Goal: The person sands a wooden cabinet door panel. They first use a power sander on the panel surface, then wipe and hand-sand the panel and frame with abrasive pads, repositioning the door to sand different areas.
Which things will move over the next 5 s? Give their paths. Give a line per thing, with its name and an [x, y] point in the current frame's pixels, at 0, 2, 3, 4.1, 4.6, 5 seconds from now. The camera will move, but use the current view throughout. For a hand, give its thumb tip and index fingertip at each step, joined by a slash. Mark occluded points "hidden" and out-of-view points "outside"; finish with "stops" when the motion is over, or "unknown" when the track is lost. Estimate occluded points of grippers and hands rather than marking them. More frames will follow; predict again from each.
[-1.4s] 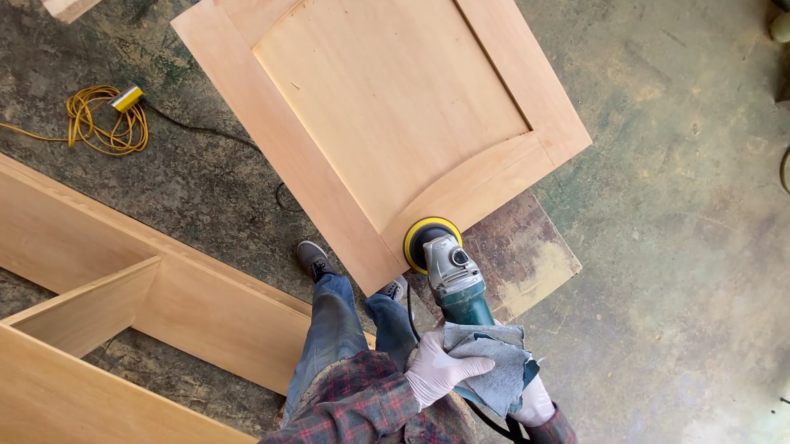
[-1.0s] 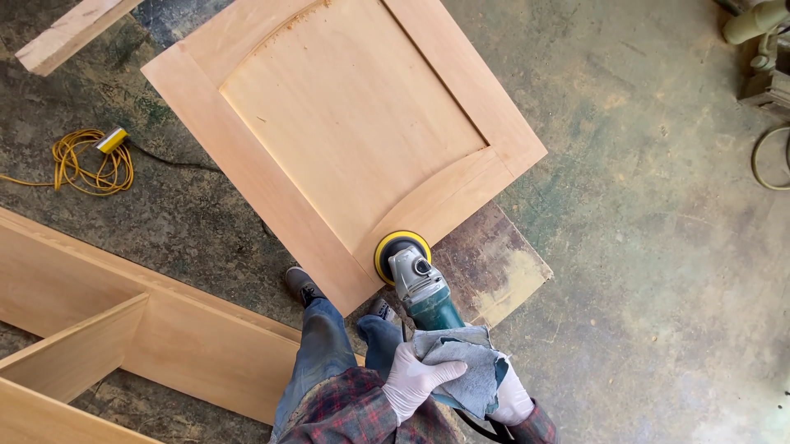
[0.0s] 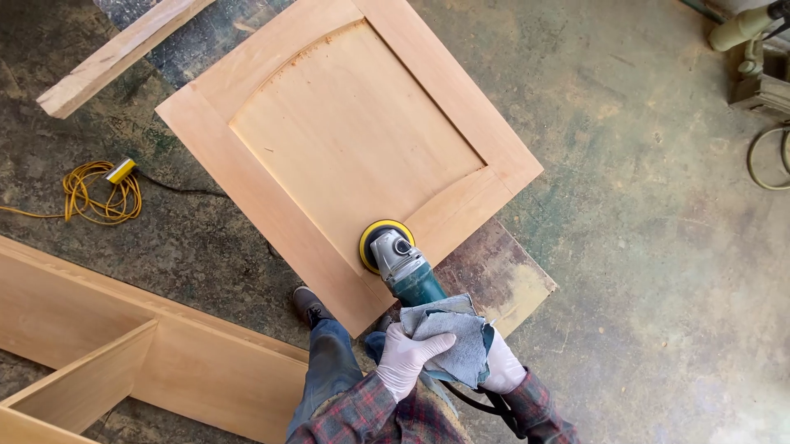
teal power disc sander: [413, 284] [314, 216] [286, 112] [290, 106] [263, 139] [299, 121]
gray abrasive pad: [454, 345] [227, 260] [241, 112] [245, 105] [212, 135] [250, 130]
blue-gray abrasive pad: [480, 335] [247, 270] [263, 105] [263, 97] [232, 126] [267, 122]
left hand: [452, 339]/[450, 319] [212, 254]/[259, 223] [237, 102]/[253, 97] [239, 95]/[255, 88] [207, 127]/[222, 119] [242, 122]/[261, 113]
right hand: [466, 318]/[438, 318] [302, 320]/[312, 301] [345, 180]/[319, 182] [345, 173]/[333, 174] [327, 201]/[311, 200] [341, 192]/[343, 187]

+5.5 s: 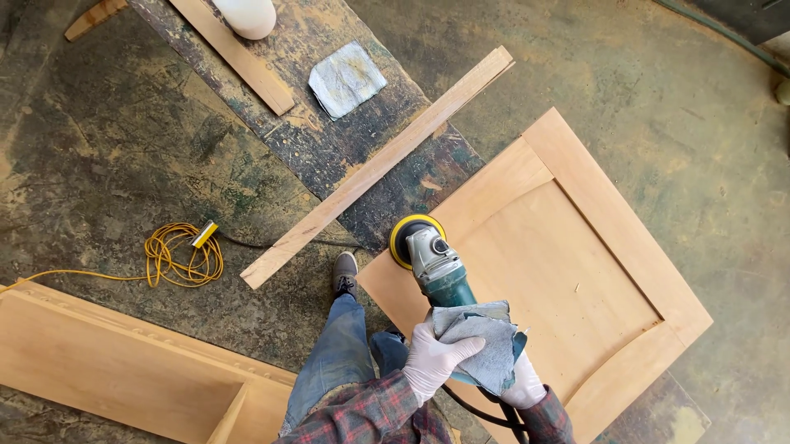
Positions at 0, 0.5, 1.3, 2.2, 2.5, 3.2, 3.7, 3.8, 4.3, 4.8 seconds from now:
teal power disc sander: [447, 287] [450, 287] [555, 196] [442, 288] [462, 283] [458, 294] [543, 219] [555, 212] [496, 247] [440, 299]
gray abrasive pad: [483, 345] [488, 345] [581, 246] [481, 342] [492, 338] [497, 347] [575, 274] [584, 265] [534, 299] [476, 358]
blue-gray abrasive pad: [515, 342] [520, 342] [616, 251] [512, 339] [526, 336] [529, 346] [609, 278] [618, 269] [569, 298] [508, 356]
left hand: [482, 342]/[476, 320] [488, 337]/[484, 316] [582, 245]/[572, 224] [479, 337]/[477, 317] [492, 333]/[487, 312] [497, 341]/[493, 323] [574, 268]/[562, 245] [583, 263]/[569, 240] [537, 297]/[528, 270] [475, 353]/[474, 336]
right hand: [496, 335]/[475, 327] [493, 332]/[474, 324] [538, 287]/[546, 262] [495, 328]/[467, 328] [506, 335]/[482, 329] [500, 339]/[474, 336] [541, 302]/[546, 279] [547, 297]/[550, 275] [528, 308]/[510, 296] [474, 352]/[453, 342]

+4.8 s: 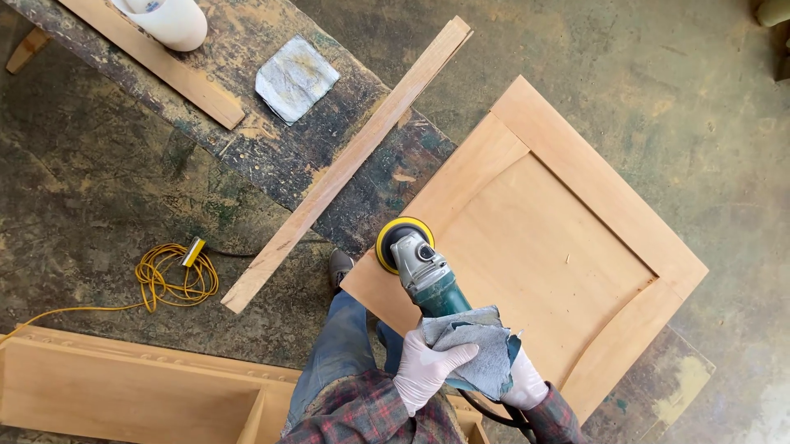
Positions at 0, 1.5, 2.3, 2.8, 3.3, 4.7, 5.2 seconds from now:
teal power disc sander: [437, 294] [495, 219] [471, 233] [435, 313] [433, 347] outside outside
gray abrasive pad: [476, 352] [525, 275] [501, 290] [455, 385] [435, 425] outside outside
blue-gray abrasive pad: [509, 347] [560, 277] [536, 291] [489, 390] [466, 440] outside outside
left hand: [475, 347]/[473, 329] [524, 272]/[516, 247] [502, 288]/[495, 262] [453, 384]/[452, 356] [436, 429]/[443, 402] outside outside
right hand: [478, 341]/[456, 333] [519, 291]/[508, 273] [491, 307]/[487, 284] [476, 364]/[454, 352] [434, 418]/[436, 390] outside outside

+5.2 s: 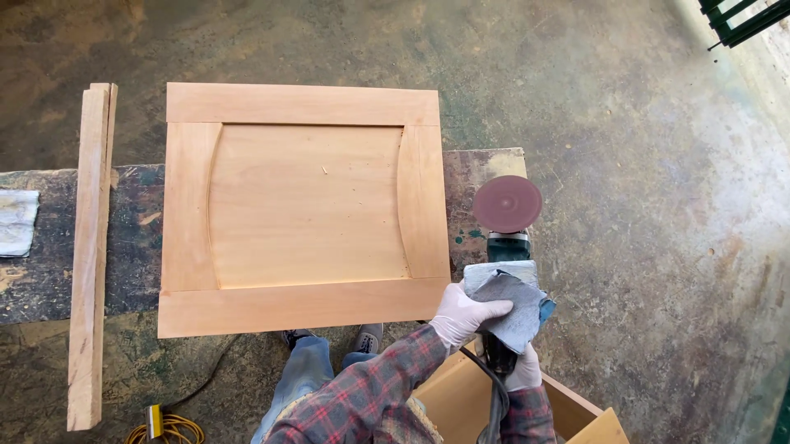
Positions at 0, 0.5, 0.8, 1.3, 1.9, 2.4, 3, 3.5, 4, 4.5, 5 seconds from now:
teal power disc sander: [509, 257] [507, 221] stops
gray abrasive pad: [509, 306] [340, 318] [363, 311] [381, 296] [311, 310] [225, 278] [241, 266] [242, 260] [237, 261] [242, 257] [249, 258]
blue-gray abrasive pad: [541, 308] [370, 312] [392, 304] [408, 284] [357, 300] [324, 294] [424, 287] [353, 300] [302, 305] [338, 318] [382, 320]
left hand: [506, 307]/[504, 287] [345, 315]/[342, 298] [363, 307]/[361, 291] [379, 302]/[381, 282] [301, 313]/[317, 298] [228, 305]/[241, 267] [238, 295]/[262, 259] [238, 287]/[262, 255] [235, 285]/[263, 258] [243, 281]/[270, 255] [243, 280]/[277, 257]
right hand: [512, 336]/[488, 322] [516, 262]/[488, 244] [507, 263]/[506, 252] [460, 286]/[498, 249] [361, 311]/[361, 290] [312, 308]/[315, 281] [377, 283]/[397, 266] [322, 301]/[342, 283] [288, 308]/[314, 297] [351, 322]/[372, 315] [376, 323]/[382, 308]

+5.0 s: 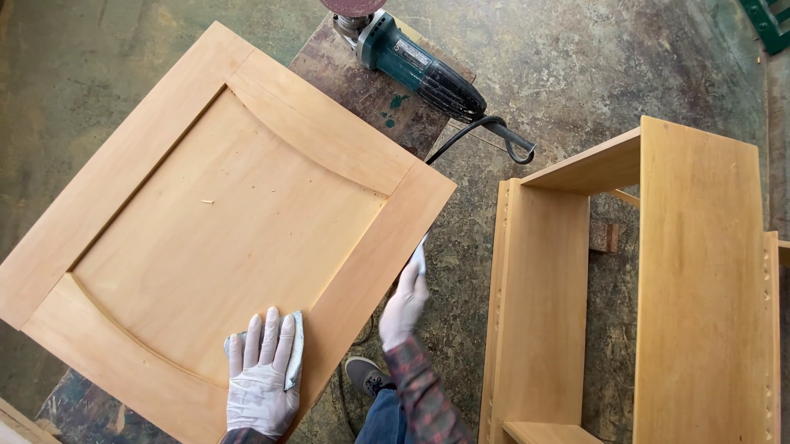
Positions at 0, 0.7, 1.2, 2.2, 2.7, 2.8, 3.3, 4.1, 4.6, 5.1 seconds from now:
gray abrasive pad: [270, 348] [277, 348] [275, 350] [278, 349] [282, 348] [277, 346] [276, 339] [232, 373] [222, 383] [224, 380]
blue-gray abrasive pad: [418, 257] [391, 310] [355, 307] [375, 246] [423, 212] [446, 171] [394, 230] [383, 276] [411, 276] [392, 326]
left hand: [291, 367]/[288, 319] [298, 371]/[295, 318] [298, 368]/[292, 312] [300, 374]/[297, 313] [299, 371]/[298, 315] [299, 369]/[296, 315] [296, 364]/[293, 314] [250, 386]/[241, 349] [240, 391]/[229, 357] [242, 387]/[231, 353]
right hand: [418, 263]/[408, 251] [380, 331]/[383, 307] [353, 313]/[354, 283] [370, 268]/[354, 249] [411, 234]/[405, 214] [417, 198]/[420, 176] [371, 263]/[370, 236] [354, 317]/[346, 295] [382, 311]/[383, 287] [360, 370]/[355, 342]

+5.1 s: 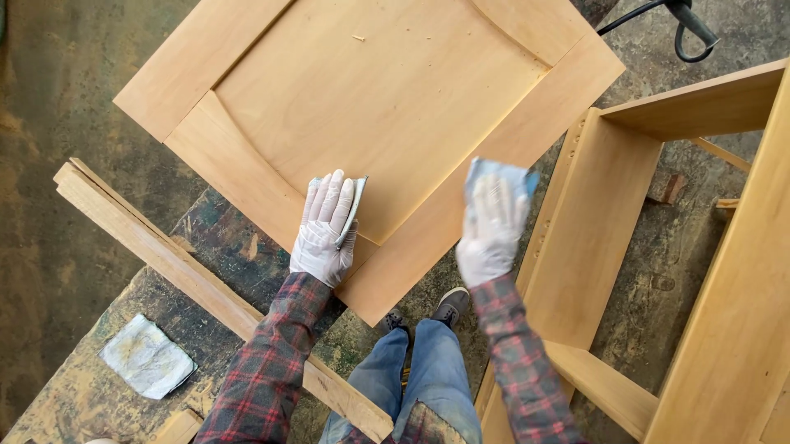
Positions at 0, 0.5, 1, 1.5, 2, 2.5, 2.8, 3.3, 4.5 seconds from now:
gray abrasive pad: [342, 207] [339, 207] [344, 204] [354, 201] [274, 274] [295, 241] [286, 226] [268, 231] [312, 313]
blue-gray abrasive pad: [500, 187] [432, 229] [403, 252] [428, 224] [455, 170] [397, 249] [374, 247] [349, 299] [483, 115]
wooden cabinet door: [368, 76] [368, 76] [368, 76] [368, 76] [342, 81] [316, 133] [307, 133] [307, 167] [321, 114]
left hand: [356, 218]/[352, 181] [355, 220]/[355, 182] [360, 213]/[359, 177] [365, 210]/[364, 172] [299, 264]/[260, 257] [315, 242]/[282, 233] [300, 231]/[282, 212] [279, 227]/[270, 230] [342, 266]/[299, 306]
right hand: [457, 228]/[458, 200] [419, 255]/[421, 226] [410, 250]/[399, 221] [442, 222]/[425, 201] [482, 187]/[445, 190] [429, 258]/[389, 278] [416, 259]/[383, 272] [417, 253]/[386, 268] [518, 125]/[485, 134]

